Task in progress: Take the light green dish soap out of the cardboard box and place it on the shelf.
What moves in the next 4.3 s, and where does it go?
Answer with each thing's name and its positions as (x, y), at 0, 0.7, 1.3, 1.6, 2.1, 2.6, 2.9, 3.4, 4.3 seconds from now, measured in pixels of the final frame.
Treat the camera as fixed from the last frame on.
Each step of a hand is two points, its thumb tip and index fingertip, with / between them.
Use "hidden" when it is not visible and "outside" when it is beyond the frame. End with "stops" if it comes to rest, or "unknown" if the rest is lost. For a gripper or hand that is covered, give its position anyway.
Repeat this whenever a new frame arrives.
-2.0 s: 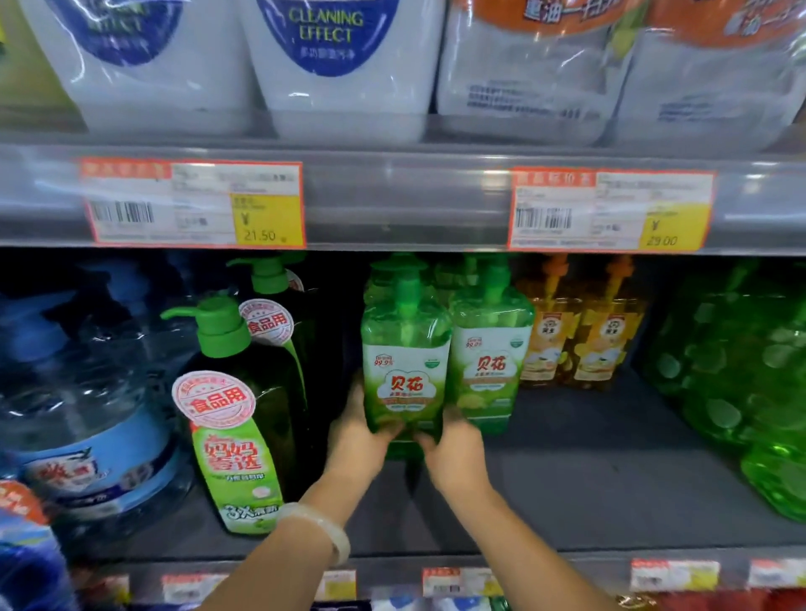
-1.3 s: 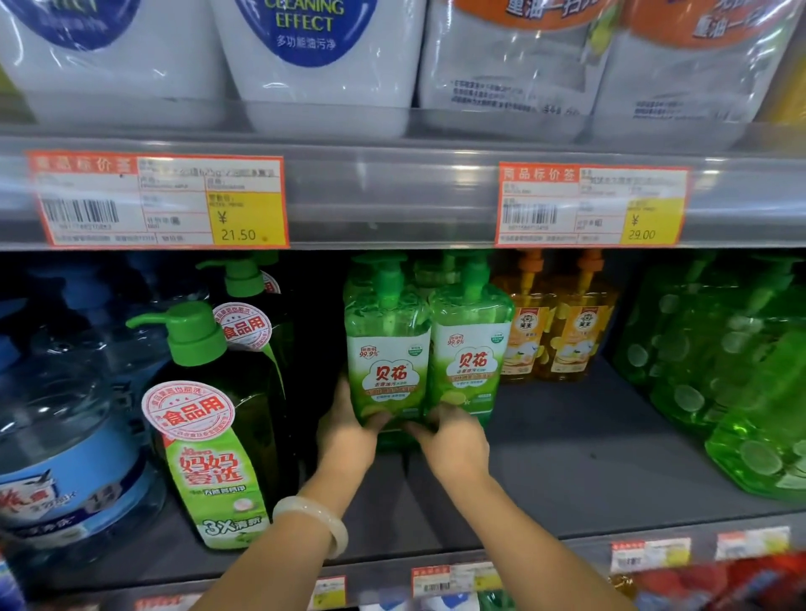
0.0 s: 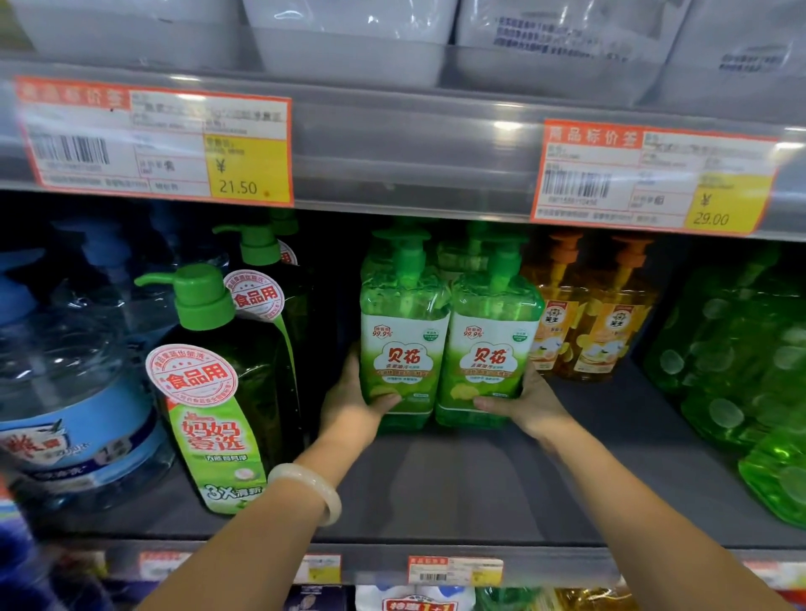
left hand: (398, 394)/(359, 343) (396, 394)/(356, 342) (393, 416)/(338, 378) (502, 499)/(490, 431) outside unknown
right hand: (471, 404)/(493, 356) (474, 408)/(489, 361) (491, 430)/(526, 381) (539, 489)/(562, 441) outside unknown

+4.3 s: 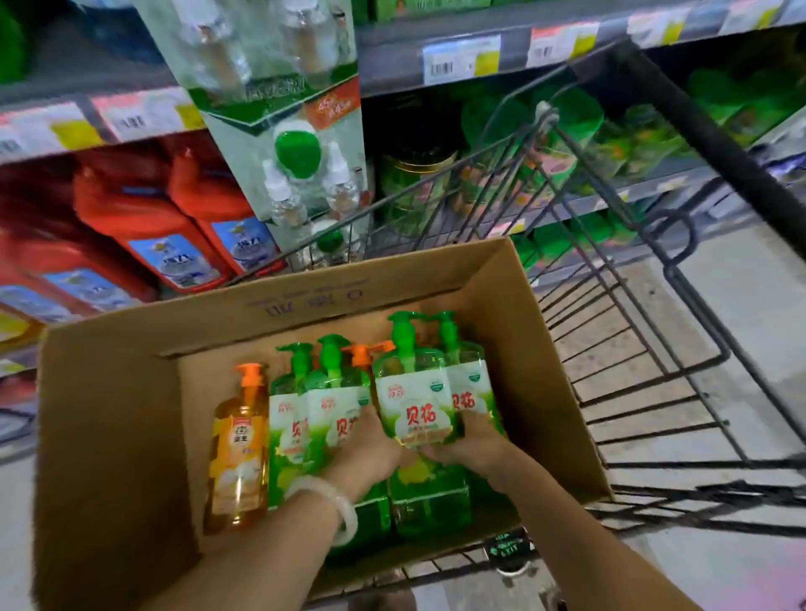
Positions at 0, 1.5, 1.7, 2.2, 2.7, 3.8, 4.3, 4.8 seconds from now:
light green dish soap pump bottle: (419, 431) hidden hidden outside outside outside stops

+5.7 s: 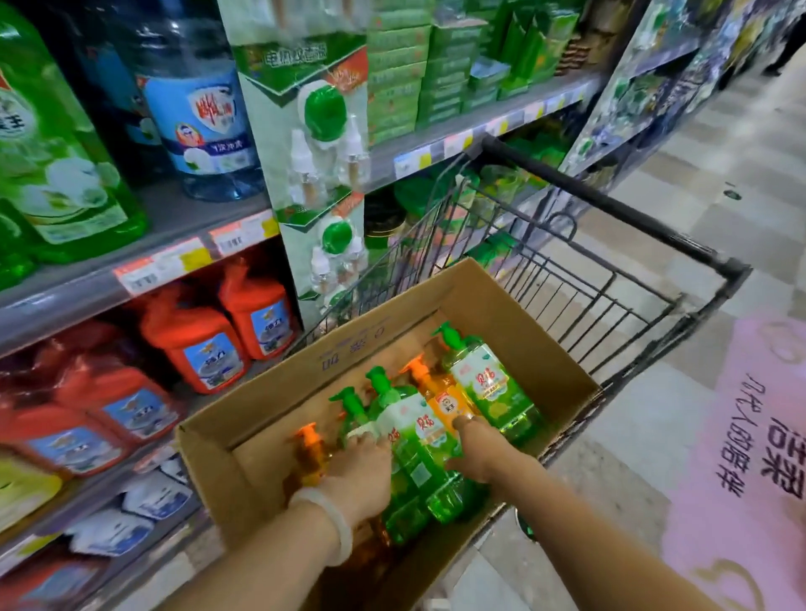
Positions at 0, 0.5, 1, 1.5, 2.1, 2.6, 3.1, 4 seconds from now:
light green dish soap pump bottle: (421, 447) (424, 443) (415, 448) (352, 432) hidden hidden outside outside
left hand: (375, 476)/(380, 441) (435, 443)/(415, 433) (428, 460)/(404, 441) (368, 468)/(312, 429) unknown
right hand: (443, 460)/(455, 422) (417, 422)/(431, 429) (423, 457)/(421, 430) (364, 472)/(348, 426) unknown

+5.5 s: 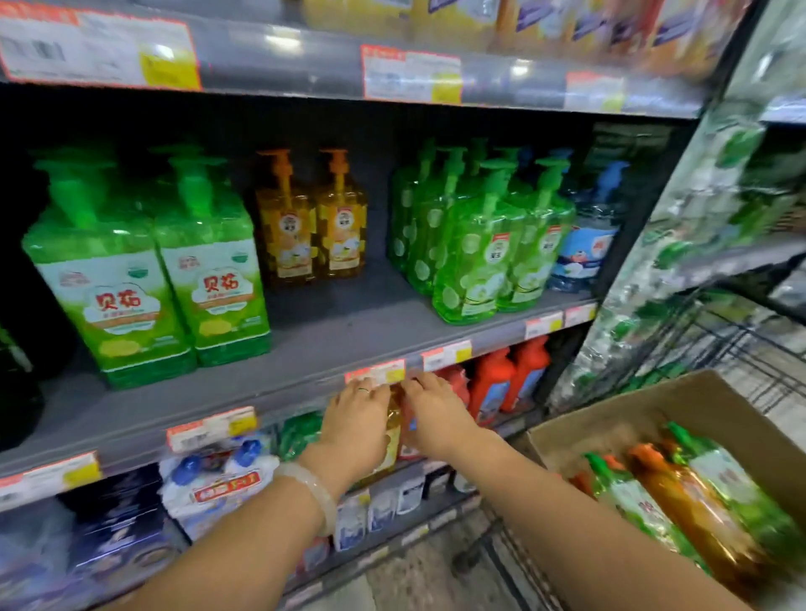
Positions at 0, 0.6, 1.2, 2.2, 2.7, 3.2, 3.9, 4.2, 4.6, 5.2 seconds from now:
light green dish soap pump bottle: (642, 514) (642, 514) (642, 514) (655, 534) (648, 475) (525, 546) (158, 369) (122, 299) (133, 330) (147, 330)
left hand: (385, 425)/(385, 383) (708, 569)/(683, 516) (680, 543)/(660, 506) (683, 558)/(641, 535) (678, 513)/(631, 472) outside/(488, 548) (184, 451)/(101, 358) (139, 365)/(66, 285) (138, 386)/(83, 316) (143, 384)/(94, 315)
right hand: (404, 425)/(403, 382) (710, 567)/(708, 516) (740, 542)/(730, 498) (654, 535)/(643, 514) (659, 492)/(654, 460) outside/(537, 505) (148, 426)/(166, 326) (111, 335)/(134, 258) (117, 360)/(155, 285) (137, 374)/(163, 318)

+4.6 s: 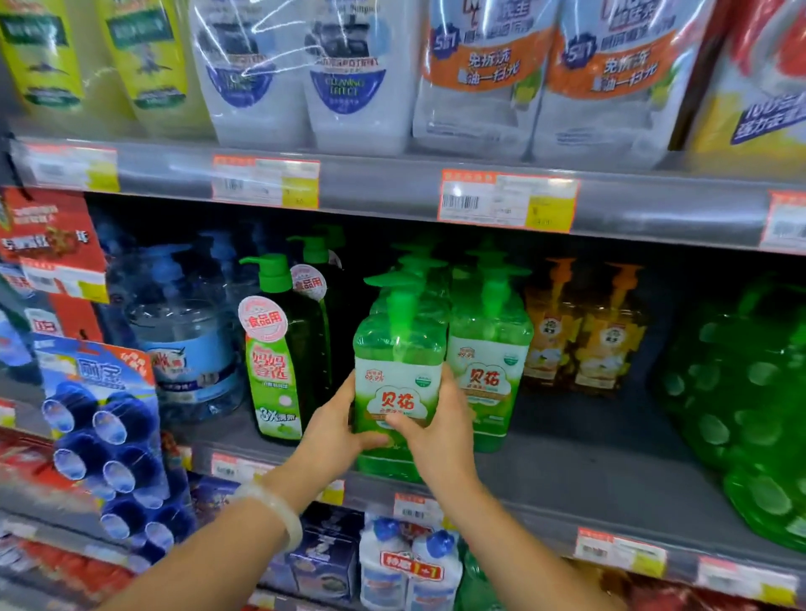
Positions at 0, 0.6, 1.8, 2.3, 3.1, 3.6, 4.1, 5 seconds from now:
left hand: (387, 443)/(373, 368) (390, 442)/(377, 368) outside unknown
right hand: (385, 417)/(427, 361) (389, 431)/(420, 388) outside unknown

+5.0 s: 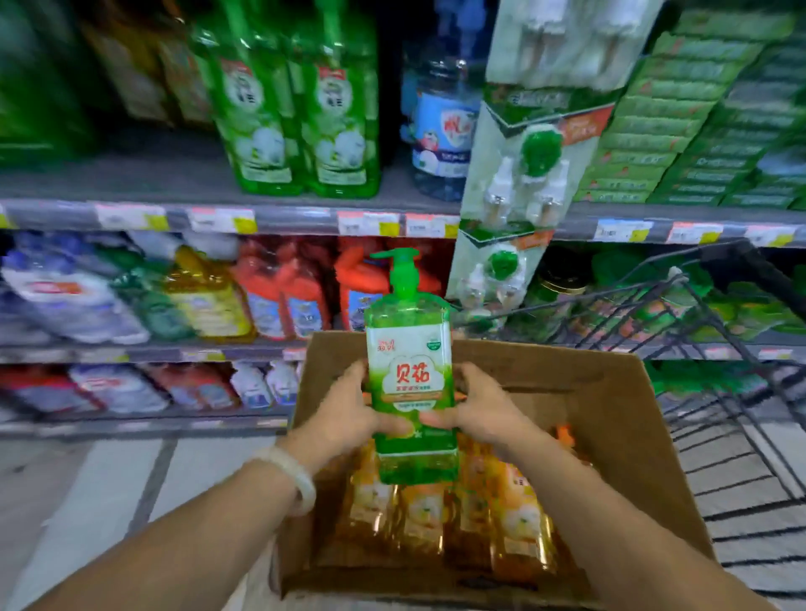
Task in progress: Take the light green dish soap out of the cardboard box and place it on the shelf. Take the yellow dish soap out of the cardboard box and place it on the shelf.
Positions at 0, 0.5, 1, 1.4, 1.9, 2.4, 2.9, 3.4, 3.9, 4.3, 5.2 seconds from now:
light green dish soap pump bottle: (412, 382) outside outside outside outside outside outside outside outside hidden hidden
left hand: (407, 434)/(387, 370) outside outside outside outside outside outside outside (128, 298)/(146, 280) (331, 429)/(337, 394) (514, 517)/(497, 485)
right hand: (415, 418)/(441, 374) outside/(4, 350) outside outside outside outside outside/(7, 99) outside/(27, 136) (152, 289)/(184, 264) (364, 432)/(406, 419) (508, 507)/(546, 493)

